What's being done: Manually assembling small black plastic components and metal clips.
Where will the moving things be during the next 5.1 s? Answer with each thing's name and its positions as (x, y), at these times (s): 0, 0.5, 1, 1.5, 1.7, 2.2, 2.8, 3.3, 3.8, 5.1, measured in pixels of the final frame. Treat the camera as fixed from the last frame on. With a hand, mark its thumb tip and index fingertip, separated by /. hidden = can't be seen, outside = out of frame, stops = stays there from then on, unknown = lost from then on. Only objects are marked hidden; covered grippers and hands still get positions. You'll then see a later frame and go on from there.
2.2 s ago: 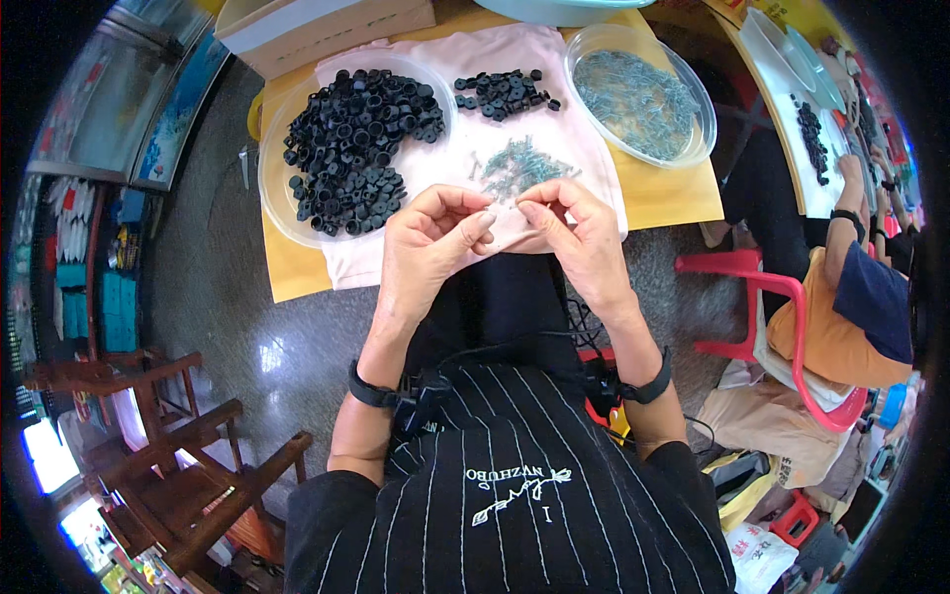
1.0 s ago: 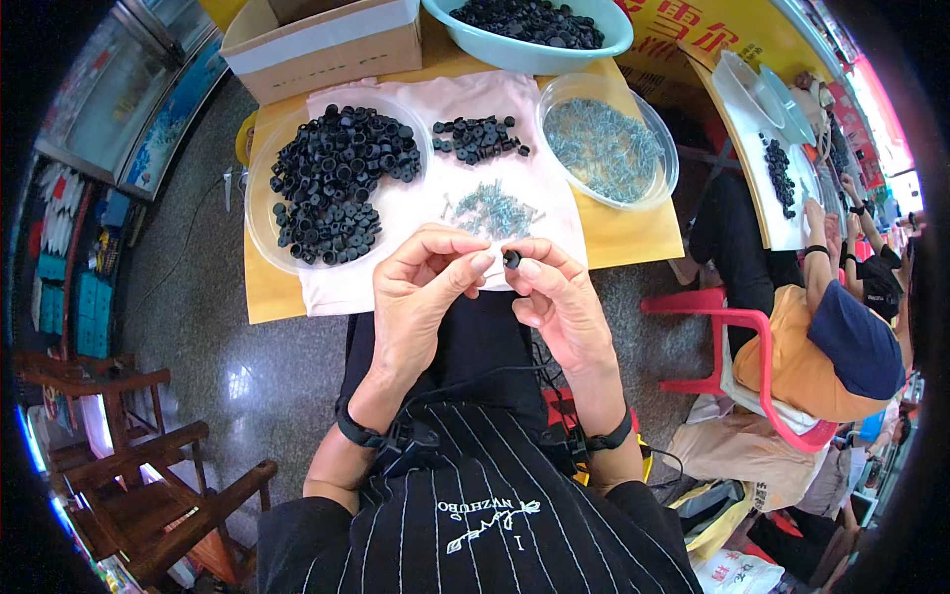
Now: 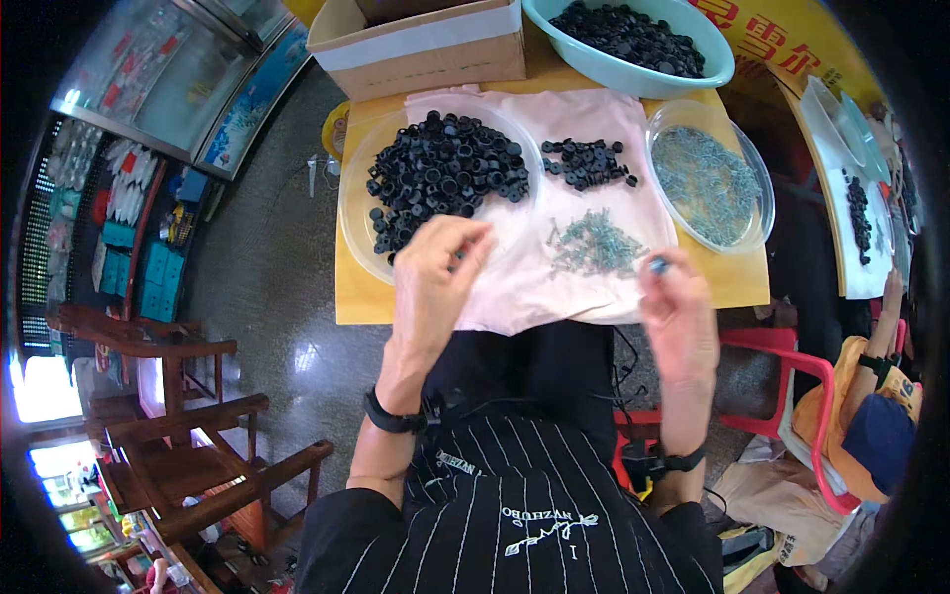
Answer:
small black plastic insert: (658, 266) (627, 254) (529, 320) (560, 342) (588, 337) (602, 320) (605, 321) (589, 319) (583, 319) hidden
small metal spring: (613, 265) (619, 254) (512, 320) (544, 340) (575, 337) (596, 321) (589, 322) hidden hidden hidden
round black plastic cap: hidden hidden (520, 267) (546, 308) (555, 318) (557, 324) (558, 312) (568, 314) (574, 318) (586, 305)
left hand: (489, 245)/(488, 229) (457, 217)/(455, 212) (504, 271)/(502, 263) (527, 322)/(534, 293) (540, 333)/(548, 301) (550, 342)/(554, 308) (546, 323)/(551, 292) (558, 330)/(558, 295) (558, 334)/(561, 300) (576, 319)/(575, 299)
right hand: (666, 267)/(656, 248) (635, 259)/(626, 242) (537, 334)/(537, 310) (560, 358)/(563, 327) (597, 351)/(590, 320) (622, 328)/(598, 304) (605, 338)/(612, 308) (591, 336)/(602, 308) (597, 334)/(596, 308) (589, 317)/(600, 299)

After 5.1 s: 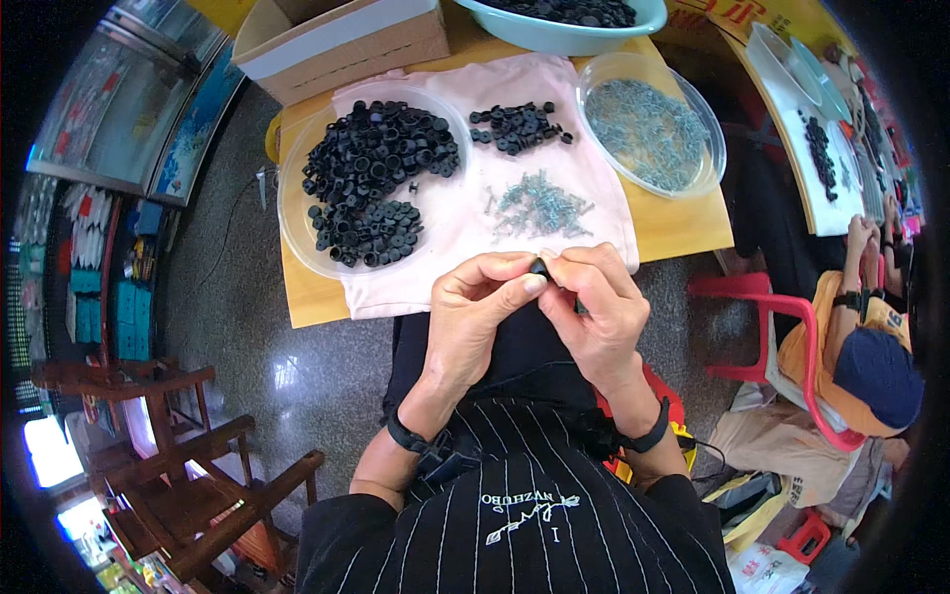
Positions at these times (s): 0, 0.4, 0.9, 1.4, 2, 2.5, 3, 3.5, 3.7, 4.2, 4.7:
round black plastic cap: (537, 269) (570, 119) hidden hidden hidden hidden hidden hidden hidden hidden hidden
small black plastic insert: (413, 187) (413, 187) (465, 233) (517, 281) (539, 254) (552, 261) (530, 279) (539, 258) (531, 253) (513, 265) (517, 263)
small metal spring: hidden hidden hidden hidden hidden (544, 270) (525, 278) (516, 273) (512, 272) stops
left hand: (529, 285)/(525, 265) (451, 217)/(445, 200) (420, 202)/(412, 189) (515, 288)/(516, 260) (490, 250)/(486, 243) (533, 277)/(528, 271) (516, 293)/(509, 289) (512, 271)/(516, 261) (389, 214)/(386, 205) (352, 194)/(345, 182) (393, 210)/(383, 192)
right hand: (543, 281)/(550, 260) (567, 136)/(574, 115) (556, 68)/(558, 48) (530, 280)/(518, 273) (547, 267)/(547, 247) (570, 268)/(551, 251) (542, 289)/(528, 270) (547, 268)/(535, 248) (542, 260)/(527, 244) (522, 272)/(510, 254) (527, 273)/(514, 250)

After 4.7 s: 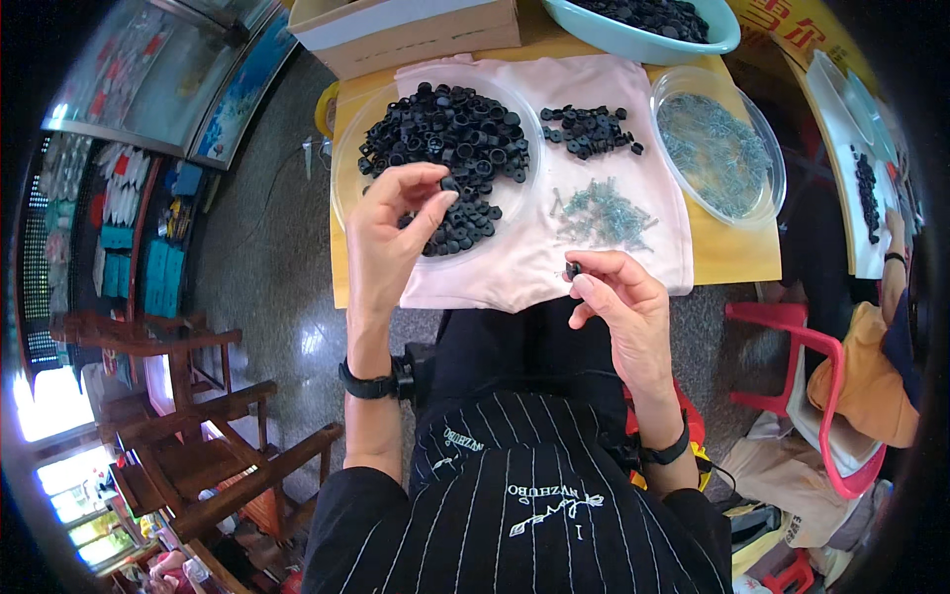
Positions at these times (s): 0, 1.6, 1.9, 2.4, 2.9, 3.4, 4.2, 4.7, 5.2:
small black plastic insert: (573, 269) (609, 290) (601, 286) (598, 276) (601, 268) hidden hidden hidden hidden
round black plastic cap: (448, 184) (588, 285) (591, 283) (587, 280) (592, 273) (610, 283) (671, 21) hidden hidden
left hand: (450, 200)/(441, 180) (576, 302)/(574, 261) (574, 299)/(577, 262) (576, 299)/(580, 266) (583, 292)/(584, 266) (600, 302)/(598, 284) (392, 208)/(387, 196) (404, 192)/(399, 186) (414, 198)/(411, 186)
right hand: (583, 282)/(572, 256) (610, 309)/(620, 280) (614, 301)/(617, 273) (606, 297)/(612, 265) (601, 296)/(614, 257) (611, 295)/(625, 270) (668, 29)/(674, 23) (665, 106)/(668, 68) (617, 237)/(612, 208)

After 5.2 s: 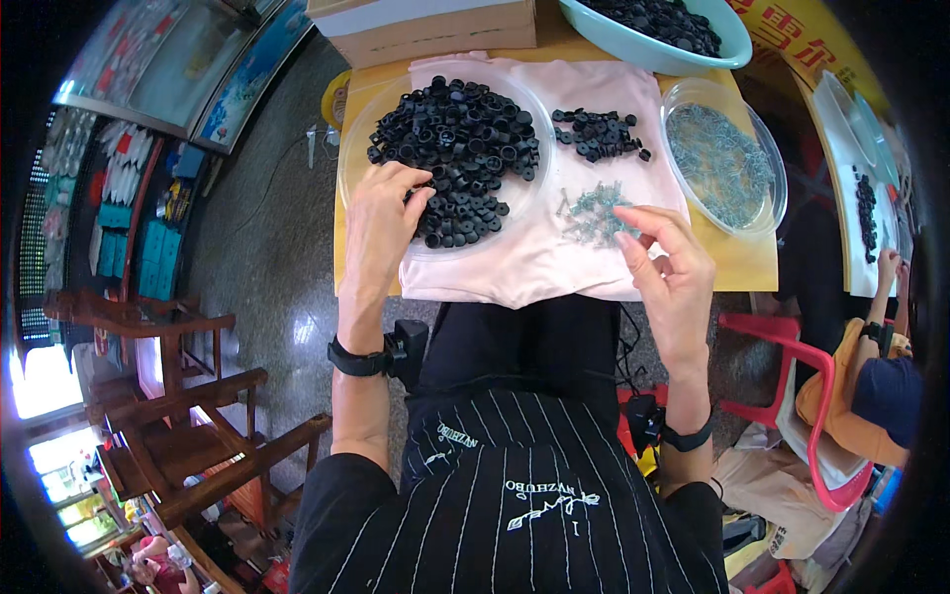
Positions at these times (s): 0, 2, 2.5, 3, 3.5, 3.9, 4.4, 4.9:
small black plastic insert: hidden (635, 262) (624, 278) (605, 283) (601, 272) (596, 263) stops
small metal spring: hidden hidden (613, 284) (603, 282) (596, 277) (590, 273) (583, 269) (582, 266)
left hand: (426, 191)/(424, 179) (556, 243)/(553, 235) (600, 291)/(600, 280) (586, 300)/(595, 289) (582, 292)/(590, 274) (455, 193)/(454, 183) (464, 189)/(454, 173) (454, 192)/(455, 174)
right hand: (625, 241)/(622, 213) (647, 274)/(631, 253) (641, 287)/(620, 264) (616, 295)/(606, 272) (613, 280)/(602, 260) (608, 270)/(597, 254) stops

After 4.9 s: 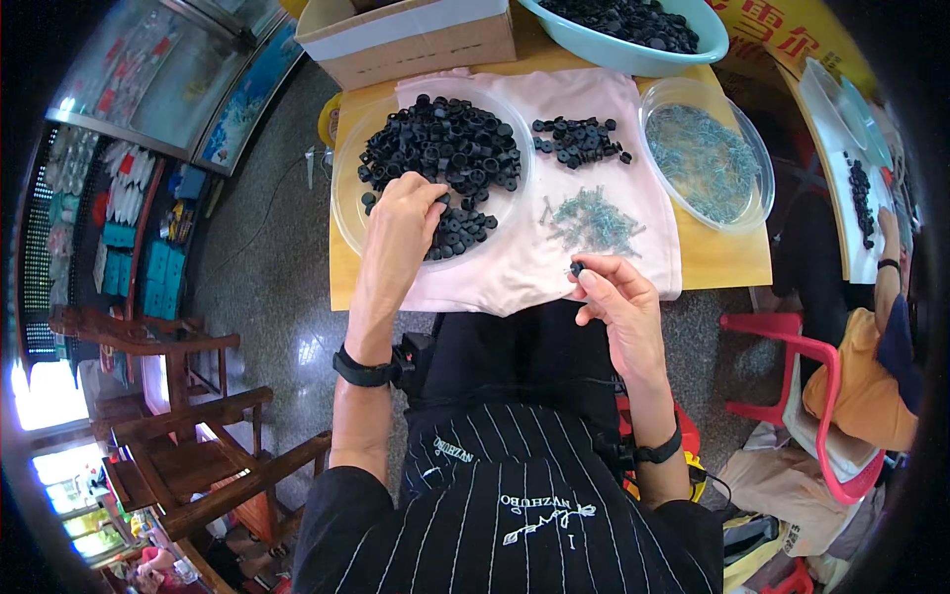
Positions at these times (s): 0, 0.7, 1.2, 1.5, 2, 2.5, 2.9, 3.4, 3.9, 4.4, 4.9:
small black plastic insert: (576, 269) (575, 270) (581, 279) (595, 282) (616, 276) (601, 286) (597, 283) (604, 274) hidden hidden hidden
small metal spring: (568, 272) (571, 276) (573, 279) (586, 282) (607, 276) hidden hidden hidden hidden hidden hidden
round black plastic cap: hidden (447, 193) (483, 214) (535, 259) (593, 279) (583, 283) (587, 281) (595, 279) (598, 290) (594, 290) (656, 129)
left hand: (441, 205)/(441, 188) (449, 206)/(443, 188) (478, 232)/(476, 199) (526, 275)/(529, 242) (581, 297)/(587, 264) (569, 299)/(575, 265) (571, 298)/(578, 266) (584, 302)/(588, 271) (584, 308)/(584, 283) (582, 303)/(582, 281) (462, 214)/(458, 203)
right hand: (590, 277)/(577, 259) (586, 280)/(576, 260) (589, 294)/(581, 270) (606, 297)/(593, 269) (629, 289)/(618, 261) (608, 302)/(609, 273) (606, 299)/(608, 272) (606, 291)/(611, 263) (596, 306)/(612, 271) (597, 303)/(610, 282) (652, 148)/(657, 122)

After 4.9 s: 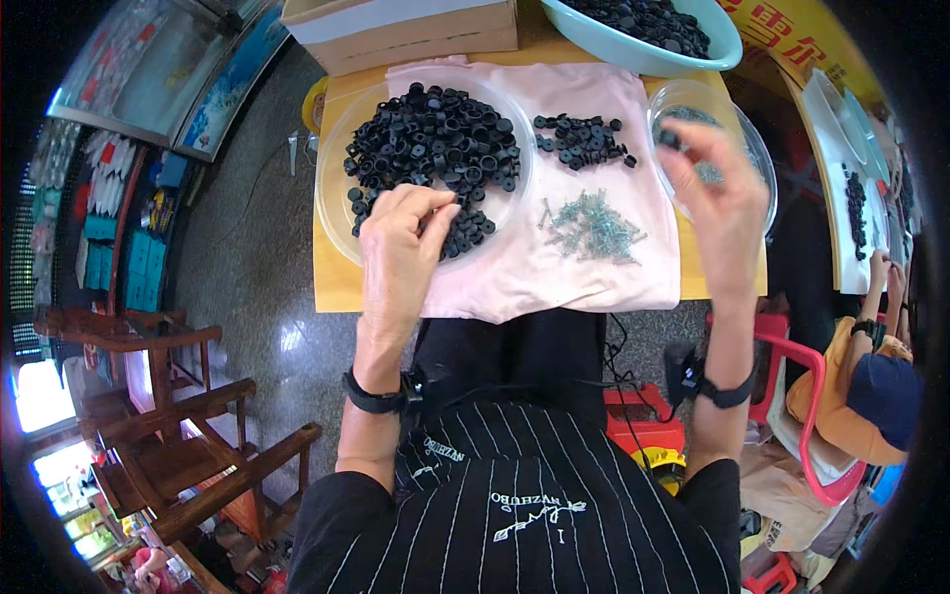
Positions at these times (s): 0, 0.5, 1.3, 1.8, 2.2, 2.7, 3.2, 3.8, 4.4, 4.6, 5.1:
small black plastic insert: hidden hidden (589, 277) (594, 272) (598, 266) hidden hidden hidden (594, 274) (593, 272) (625, 280)
small metal spring: hidden hidden hidden hidden (555, 242) (560, 249) (558, 242) (554, 240) (556, 249) (559, 248) (605, 293)
left hand: (457, 214)/(453, 202) (442, 208)/(435, 199) (566, 273)/(563, 262) (549, 250)/(545, 240) (540, 253)/(539, 246) (545, 256)/(543, 249) (548, 256)/(542, 251) (547, 253)/(541, 248) (546, 261)/(543, 250) (549, 261)/(545, 251) (588, 299)/(590, 288)
right hand: (664, 157)/(671, 130) (665, 76)/(671, 43) (591, 292)/(598, 276) (596, 284)/(603, 271) (603, 282)/(603, 260) (583, 262)/(588, 244) (580, 252)/(580, 237) (586, 251)/(588, 236) (609, 284)/(616, 273) (598, 287)/(607, 273) (642, 289)/(623, 270)

